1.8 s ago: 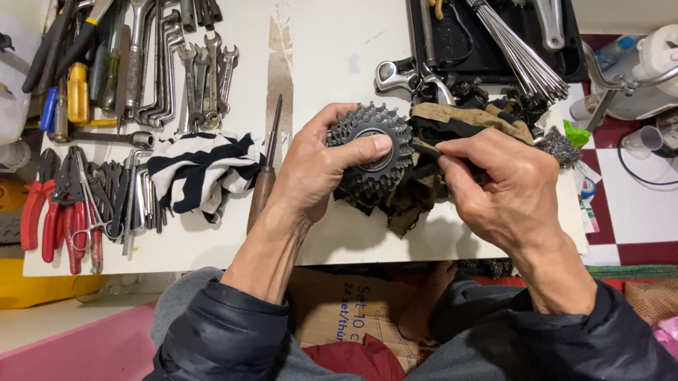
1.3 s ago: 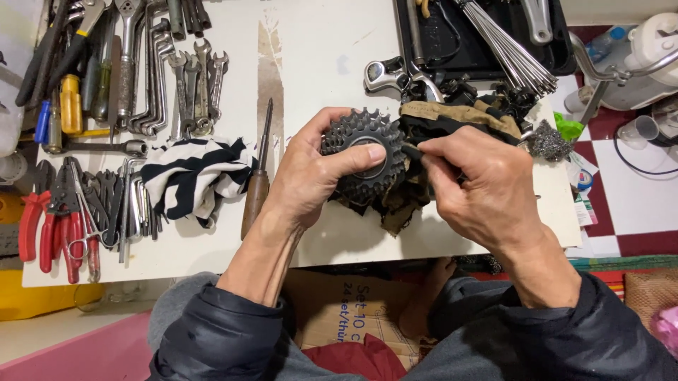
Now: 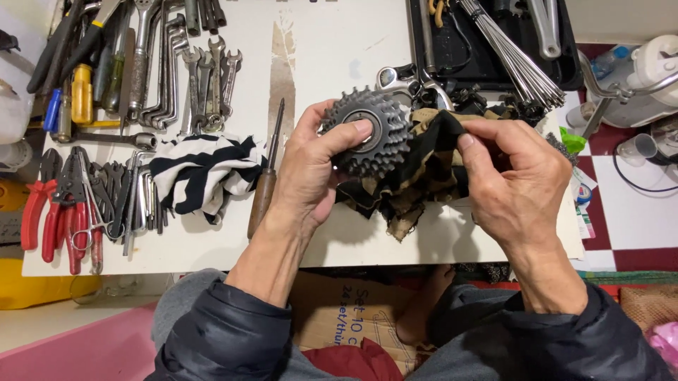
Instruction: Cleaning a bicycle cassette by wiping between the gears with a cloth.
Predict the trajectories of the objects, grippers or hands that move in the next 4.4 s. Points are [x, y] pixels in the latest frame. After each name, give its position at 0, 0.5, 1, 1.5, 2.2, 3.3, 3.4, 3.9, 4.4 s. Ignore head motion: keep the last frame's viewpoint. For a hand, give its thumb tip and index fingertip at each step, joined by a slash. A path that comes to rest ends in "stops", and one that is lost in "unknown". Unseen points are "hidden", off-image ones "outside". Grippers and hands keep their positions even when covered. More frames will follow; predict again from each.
metal bicycle cassette: [367, 133] [363, 134] [368, 138] [374, 146] [368, 141] [367, 144] [368, 145] [369, 154] [367, 146]
black and tan camouflage cloth: [413, 173] [413, 178] [408, 187] [410, 193] [400, 197] [404, 192] [404, 193] [405, 196] [413, 183]
left hand: [364, 127]/[346, 106] [367, 120]/[353, 117] [379, 129]/[355, 112] [389, 141]/[363, 112] [382, 140]/[362, 104] [384, 138]/[359, 105] [385, 137]/[360, 105] [385, 149]/[365, 116] [380, 139]/[352, 110]
right hand: [469, 136]/[459, 123] [455, 143]/[450, 136] [444, 149]/[436, 144] [442, 153]/[432, 152] [422, 171]/[419, 177] [435, 158]/[423, 158] [432, 161]/[422, 159] [431, 164]/[422, 167] [453, 151]/[444, 145]

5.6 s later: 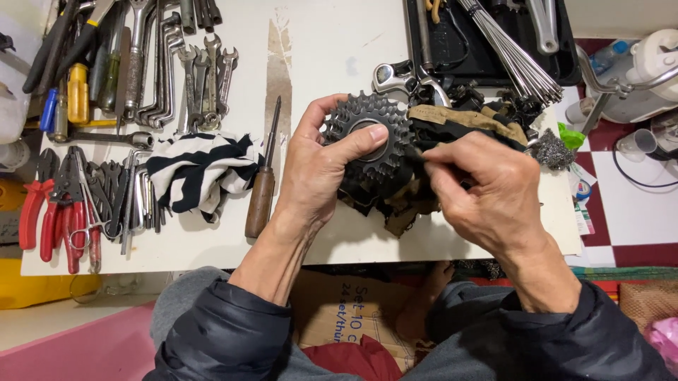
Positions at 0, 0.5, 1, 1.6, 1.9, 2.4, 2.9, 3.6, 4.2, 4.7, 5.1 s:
metal bicycle cassette: [367, 139] [372, 148] [367, 142] [371, 145] [374, 148] [369, 147] [364, 140] [373, 147] [378, 152] [365, 144] [361, 144]
black and tan camouflage cloth: [406, 188] [409, 191] [409, 186] [407, 191] [410, 193] [410, 190] [411, 186] [411, 191] [419, 188] [419, 171] [401, 190]
left hand: [382, 132]/[355, 102] [392, 143]/[367, 106] [383, 138]/[353, 109] [390, 143]/[364, 110] [392, 144]/[364, 110] [387, 140]/[357, 109] [377, 132]/[348, 102] [388, 141]/[359, 111] [392, 146]/[368, 112] [378, 134]/[351, 105] [376, 131]/[348, 106]
right hand: [434, 157]/[425, 159] [438, 154]/[428, 154] [445, 155]/[433, 151] [440, 153]/[428, 156] [440, 152]/[430, 149] [443, 158]/[433, 156] [445, 149]/[437, 145] [444, 148]/[432, 147] [450, 144]/[440, 140] [467, 130]/[456, 120] [427, 159]/[420, 154]

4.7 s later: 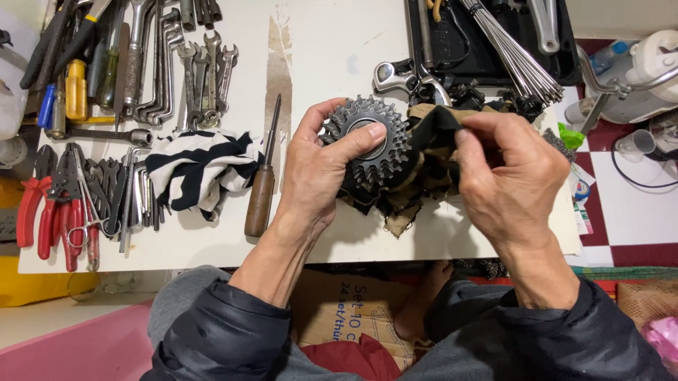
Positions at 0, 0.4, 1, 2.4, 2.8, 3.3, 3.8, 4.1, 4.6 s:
metal bicycle cassette: [366, 142] [361, 142] [362, 140] [376, 154] [376, 152] [378, 159] [374, 156] [378, 152] [380, 157]
black and tan camouflage cloth: [420, 169] [401, 188] [408, 182] [408, 199] [410, 196] [414, 198] stops
left hand: [379, 132]/[352, 102] [377, 129]/[349, 104] [376, 128]/[350, 102] [398, 149]/[374, 112] [395, 146]/[371, 110] [400, 154]/[379, 118] [392, 140]/[366, 121] [397, 142]/[375, 128] [401, 153]/[382, 134]
right hand: [468, 128]/[457, 118] [427, 157]/[420, 152] [442, 151]/[438, 147] [428, 183]/[422, 176] [435, 181]/[429, 173] [438, 181]/[433, 173] [429, 183]/[421, 176] [429, 176]/[423, 170] [432, 190]/[426, 186]

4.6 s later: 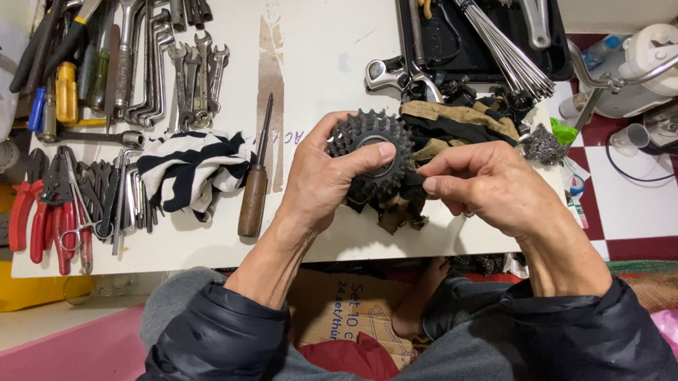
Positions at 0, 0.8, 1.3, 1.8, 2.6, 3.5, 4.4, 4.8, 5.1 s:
metal bicycle cassette: [370, 153] [356, 142] [367, 147] [358, 146] [368, 151] [358, 147] [365, 153] [358, 145] [356, 144]
black and tan camouflage cloth: [403, 199] [398, 189] [403, 194] [401, 191] [403, 196] [402, 187] [404, 194] [407, 173] [401, 177]
left hand: [390, 149]/[372, 130] [373, 129]/[354, 115] [387, 140]/[369, 119] [377, 135]/[357, 120] [385, 143]/[370, 122] [369, 128]/[356, 117] [383, 144]/[364, 122] [372, 134]/[351, 111] [366, 127]/[333, 111]
right hand: [424, 186]/[417, 183] [422, 171]/[414, 159] [428, 171]/[420, 164] [424, 167]/[417, 161] [429, 170]/[421, 165] [421, 165]/[420, 151] [419, 154]/[418, 166] [446, 132]/[442, 140] [433, 135]/[428, 134]

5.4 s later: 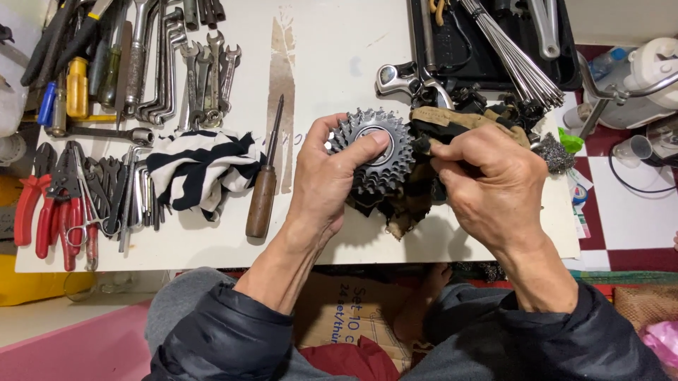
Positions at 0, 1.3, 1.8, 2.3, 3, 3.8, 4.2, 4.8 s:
metal bicycle cassette: [371, 151] [398, 160] [380, 147] [390, 153] [407, 179] [375, 146] stops
black and tan camouflage cloth: [411, 193] [424, 189] [428, 170] [413, 201] [444, 148] [423, 176] [421, 175] [409, 193]
left hand: [383, 137]/[358, 119] [391, 145]/[388, 128] [379, 134]/[348, 120] [390, 140]/[380, 124] [417, 176]/[408, 148] [386, 135]/[369, 112] [393, 138]/[370, 109] [393, 140]/[371, 117]
right hand: [434, 145]/[439, 159] [451, 142]/[443, 119] [466, 146]/[461, 133] [438, 174]/[430, 157] [463, 149]/[472, 160] [439, 167]/[437, 139] [437, 170]/[453, 106] [426, 173]/[432, 174]

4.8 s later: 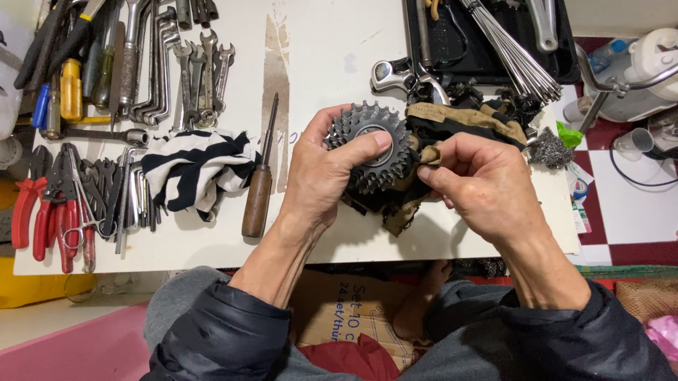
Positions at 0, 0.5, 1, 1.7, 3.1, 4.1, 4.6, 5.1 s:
black and tan camouflage cloth: [403, 190] [404, 194] [412, 176] [405, 192] [402, 193] [411, 179] [406, 190] [407, 194]
left hand: [384, 137]/[362, 115] [390, 143]/[370, 119] [367, 130]/[339, 108] [388, 139]/[363, 115] [387, 139]/[363, 118] [370, 141]/[343, 121] [382, 141]/[356, 117] [388, 141]/[361, 119]
right hand: [420, 171]/[426, 171] [419, 170]/[423, 169] [438, 150]/[444, 144] [426, 163]/[422, 157] [421, 163]/[418, 163] [441, 168]/[435, 166] [428, 168]/[423, 163] [421, 165]/[418, 163]

